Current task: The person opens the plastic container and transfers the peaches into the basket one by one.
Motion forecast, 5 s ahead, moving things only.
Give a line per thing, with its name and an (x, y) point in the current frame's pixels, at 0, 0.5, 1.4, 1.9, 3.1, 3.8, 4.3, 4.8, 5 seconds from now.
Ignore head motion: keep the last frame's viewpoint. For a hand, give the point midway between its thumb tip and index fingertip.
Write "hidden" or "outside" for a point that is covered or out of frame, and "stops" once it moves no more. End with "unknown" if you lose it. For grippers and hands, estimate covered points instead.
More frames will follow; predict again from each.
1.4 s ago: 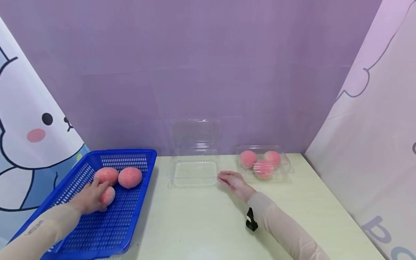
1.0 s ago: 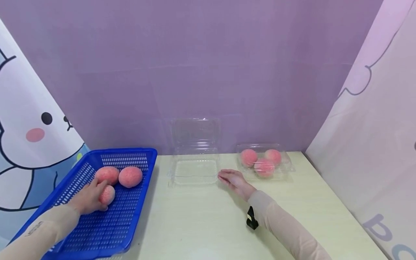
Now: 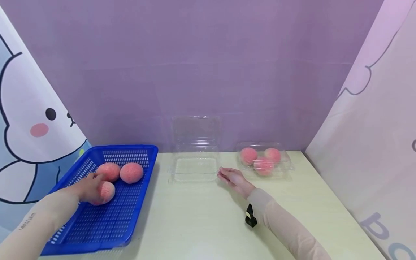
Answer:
clear plastic clamshell container: (263, 160) (263, 160) (263, 160) (263, 160) (260, 161) (252, 163) stops
left hand: (105, 185) (125, 184) (208, 195) (226, 179) (241, 169) (232, 172) (231, 172) (232, 173) (235, 172)
right hand: (219, 170) (227, 173) (266, 178) (293, 172) (287, 163) (279, 165) (275, 167) stops

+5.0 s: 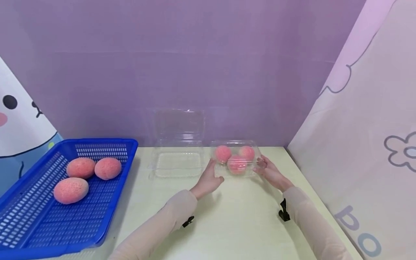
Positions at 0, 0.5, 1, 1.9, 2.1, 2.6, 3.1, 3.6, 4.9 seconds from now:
left hand: (219, 168) (224, 160) (225, 158) (227, 158) (226, 158) (226, 158) (227, 157) (238, 163) (252, 152)

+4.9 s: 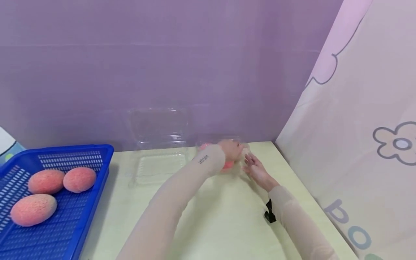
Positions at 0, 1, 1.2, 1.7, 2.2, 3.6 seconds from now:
clear plastic clamshell container: (224, 155) (222, 154) (223, 154) (223, 154) (223, 154) (220, 145)
left hand: (241, 151) (212, 134) (210, 134) unknown

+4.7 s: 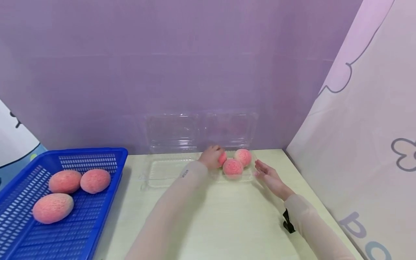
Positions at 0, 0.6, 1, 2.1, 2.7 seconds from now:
pink peach: (219, 158) (219, 159) (219, 159) (217, 155) (206, 157)
left hand: (223, 156) (222, 158) (223, 158) (220, 156) (209, 159)

